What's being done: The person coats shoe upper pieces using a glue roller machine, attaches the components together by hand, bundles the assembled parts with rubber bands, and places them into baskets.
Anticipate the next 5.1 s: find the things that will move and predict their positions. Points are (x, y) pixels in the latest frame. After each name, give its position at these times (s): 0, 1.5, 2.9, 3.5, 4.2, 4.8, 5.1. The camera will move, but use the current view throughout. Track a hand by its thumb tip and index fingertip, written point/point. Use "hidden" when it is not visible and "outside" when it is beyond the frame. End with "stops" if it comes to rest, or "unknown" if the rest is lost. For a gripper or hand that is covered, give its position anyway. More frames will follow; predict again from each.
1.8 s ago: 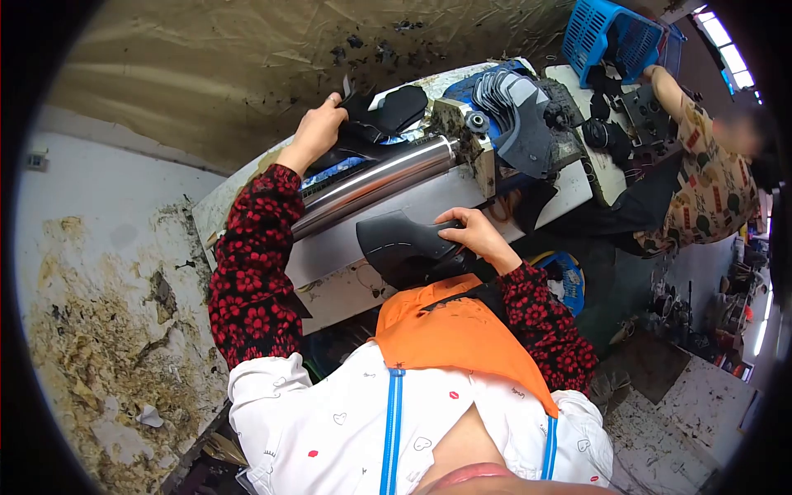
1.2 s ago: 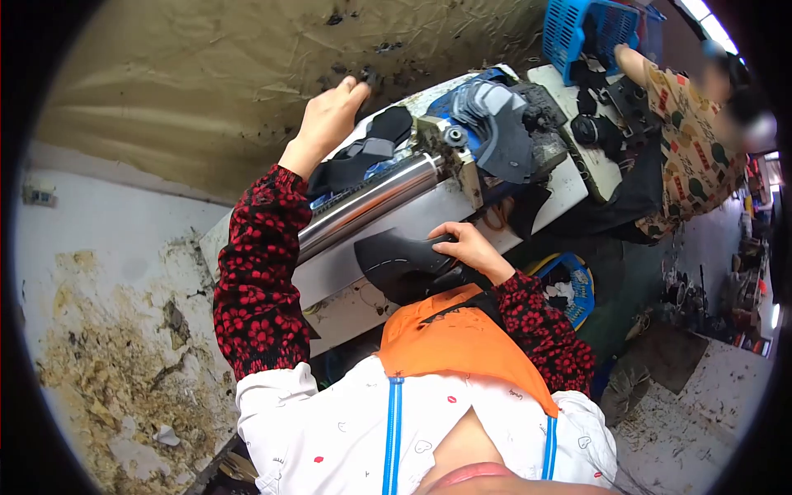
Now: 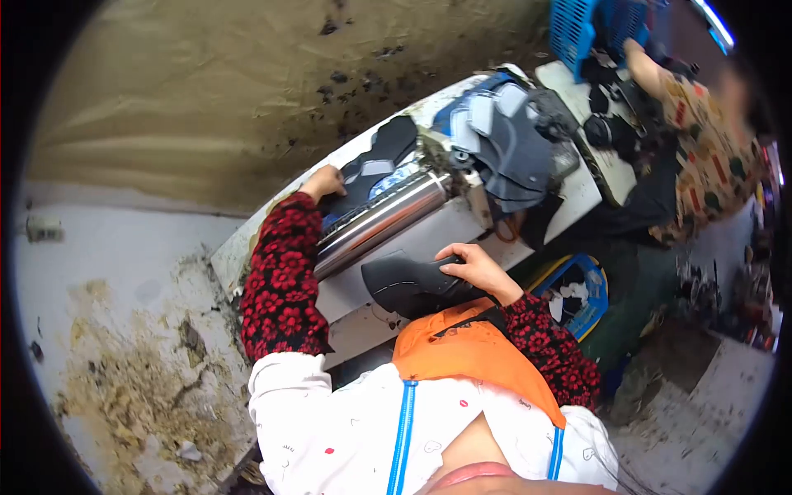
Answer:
stack of black leather shoe pieces: (408, 283) (423, 295) (447, 301) (447, 301) (443, 290) (429, 304) (416, 320)
left hand: (343, 192)/(339, 175) (359, 194)/(363, 195) (336, 169)/(331, 163) (516, 184)/(532, 164) (431, 307)/(431, 290) (414, 320)/(420, 296) (402, 331)/(407, 310)
right hand: (445, 270)/(439, 263) (437, 296)/(426, 289) unknown

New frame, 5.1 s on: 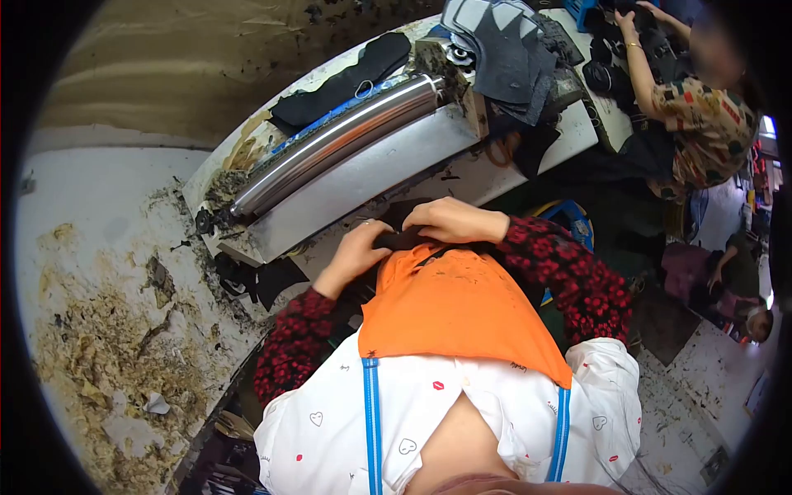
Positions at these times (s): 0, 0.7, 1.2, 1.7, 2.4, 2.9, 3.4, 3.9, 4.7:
stack of black leather shoe pieces: (401, 235) (390, 194) (381, 194) (378, 195) (370, 187) (371, 189) (372, 189) (355, 91) (521, 40)
stack of black leather shoe pieces: hidden hidden hidden hidden (392, 230) (392, 230) (392, 230) (400, 224) (407, 225)
left hand: (385, 250)/(391, 227) (316, 125)/(313, 117) (333, 107)/(330, 115) (313, 114)/(315, 113) (318, 107)/(321, 108) (313, 113)/(319, 103) (308, 116)/(316, 107) (309, 115)/(316, 106) (532, 105)/(544, 80)
right hand: (427, 234)/(411, 227) (431, 190)/(427, 186) (420, 183)/(423, 180) (421, 180)/(420, 177) (413, 170)/(413, 169) (411, 170)/(412, 166) (417, 174)/(414, 169) (434, 223)/(435, 197) (425, 237)/(420, 203)

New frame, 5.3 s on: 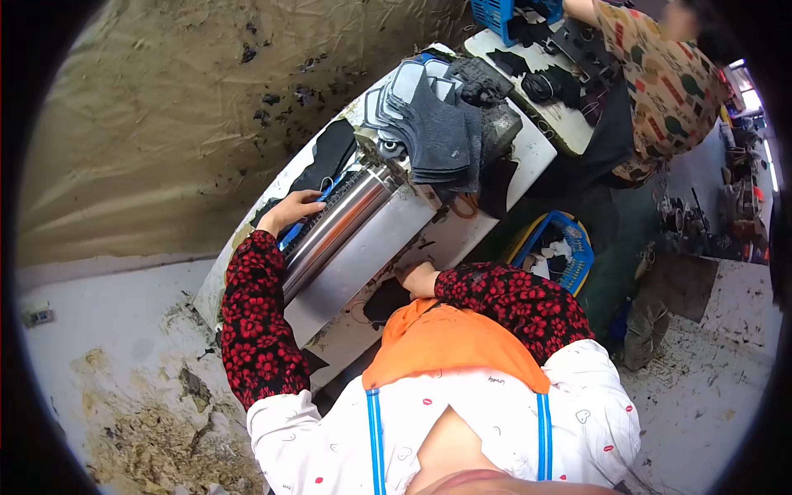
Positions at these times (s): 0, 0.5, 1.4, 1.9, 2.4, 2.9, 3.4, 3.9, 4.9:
stack of black leather shoe pieces: (389, 298) (391, 300) (373, 295) (378, 283) (380, 279) (378, 279) (377, 278) (364, 269) (367, 274)
gray shoe piece with white tab: hidden (308, 125) (438, 120) stops
left hand: (322, 202)/(322, 197) (297, 142)/(296, 124) (339, 308)/(342, 289) (333, 273)/(329, 261) (317, 213)/(317, 216) (303, 213)/(301, 215) (296, 209)/(295, 199) (295, 215)/(297, 204) (288, 230)/(291, 230)
right hand: (413, 296)/(403, 274) (411, 293)/(404, 285) (422, 284)/(402, 273) (411, 271)/(410, 268) (411, 267)/(410, 265) (403, 266)/(400, 262) (396, 255)/(395, 251) (389, 256)/(385, 251) (394, 266)/(400, 264)

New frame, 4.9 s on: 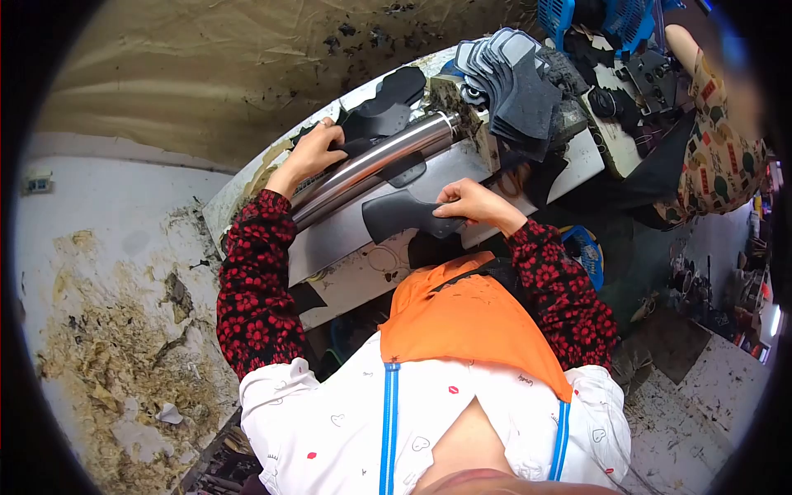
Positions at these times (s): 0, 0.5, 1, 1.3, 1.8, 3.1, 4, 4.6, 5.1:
stack of black leather shoe pieces: (408, 214) (364, 124) (324, 131) (361, 46) (529, 78) hidden hidden hidden hidden
stack of black leather shoe pieces: (433, 249) (435, 245) (428, 247) (449, 227) (503, 203) (486, 252) (393, 219) (408, 232) (405, 246)
U-shaped black shoe upper: hidden hidden hidden hidden hidden hidden hidden (396, 194) (372, 136)
left hand: (336, 149)/(339, 150) (337, 156)/(339, 148) (305, 123)/(312, 109) (349, 53)/(360, 22) (518, 119)/(518, 90) (443, 256)/(455, 230) (352, 161)/(353, 155) (369, 146)/(367, 149) (362, 125)/(352, 118)
right hand: (438, 214)/(443, 215) (452, 245)/(464, 234) (445, 255)/(445, 244) (460, 235)/(454, 221) (520, 223)/(509, 201) (500, 247)/(488, 216) (449, 220)/(445, 213) (444, 220)/(442, 217) (447, 261)/(431, 248)

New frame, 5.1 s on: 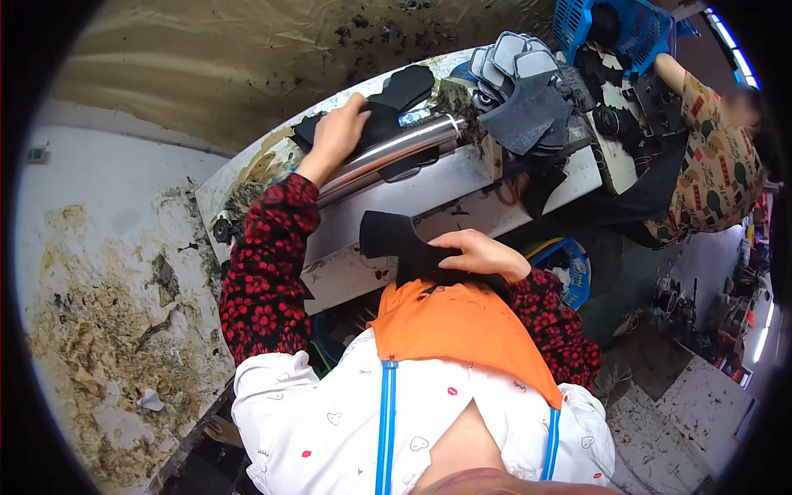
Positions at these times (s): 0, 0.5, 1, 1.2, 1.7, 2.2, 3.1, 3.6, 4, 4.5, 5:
stack of black leather shoe pieces: (408, 245) (428, 255) (423, 263) (452, 273) (445, 270) (438, 271) (421, 231) (425, 223) (438, 249) (439, 273) (481, 271)
U-shaped black shoe upper: (381, 130) (374, 109) (391, 106) (415, 203) (394, 220) (384, 222) (311, 126) hidden hidden hidden hidden
black leather shoe piece: hidden hidden hidden hidden hidden hidden hidden hidden (403, 184) (359, 111) (514, 117)
left hand: (373, 119)/(363, 110) (370, 79)/(359, 75) (382, 74)/(383, 62) (382, 156)/(379, 149) (372, 212)/(362, 200) (378, 231)/(368, 220) (301, 107)/(304, 89) (364, 143)/(356, 145) (358, 144)/(352, 147) (353, 90)/(354, 81) (555, 119)/(564, 105)
right hand: (446, 263)/(431, 249) (463, 274)/(449, 263) (464, 269)/(445, 264) (462, 286)/(447, 283) (460, 258)/(437, 232) (458, 265)/(430, 242) (474, 259)/(446, 226) (463, 237)/(445, 194) (469, 264)/(447, 225) (467, 297)/(446, 271) (487, 277)/(477, 250)

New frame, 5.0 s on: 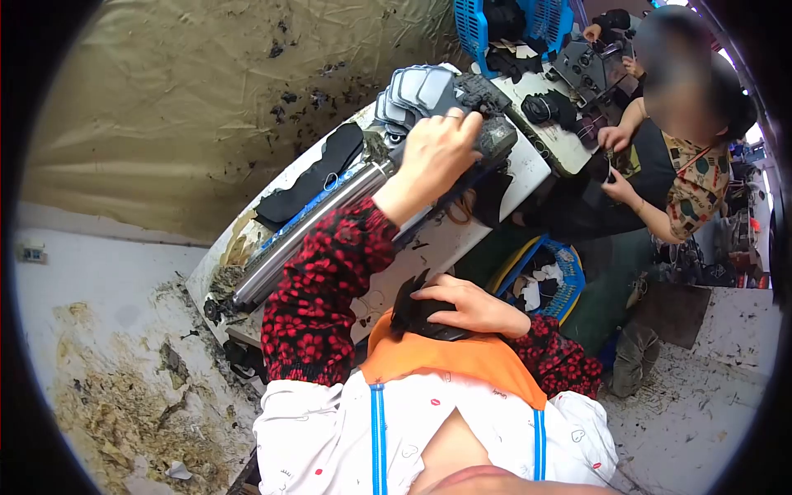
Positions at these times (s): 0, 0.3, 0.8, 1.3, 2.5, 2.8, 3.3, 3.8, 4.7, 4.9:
stack of black leather shoe pieces: (427, 313) (425, 316) (426, 318) (367, 301) (372, 270) (373, 269) (366, 266) (357, 267) (313, 188) (306, 191)
black leather shoe piece: (427, 148) (435, 120) (439, 133) stops
left hand: (465, 138)/(469, 121) (412, 115)/(409, 84) (473, 225)/(483, 194) (339, 312)/(348, 288) (307, 186)/(310, 190) (297, 202)/(297, 202) (290, 194)/(288, 190) (294, 199)/(298, 192) (287, 217)/(287, 218) (283, 212)/(279, 209)
right hand: (435, 317)/(418, 295) (431, 320)/(413, 301) (433, 324)/(410, 311) (406, 288)/(388, 269) (405, 271)/(404, 265) (399, 263)/(396, 257) (392, 257)/(393, 256) (379, 257)/(381, 255) (401, 250)/(398, 246) (464, 232)/(464, 232)

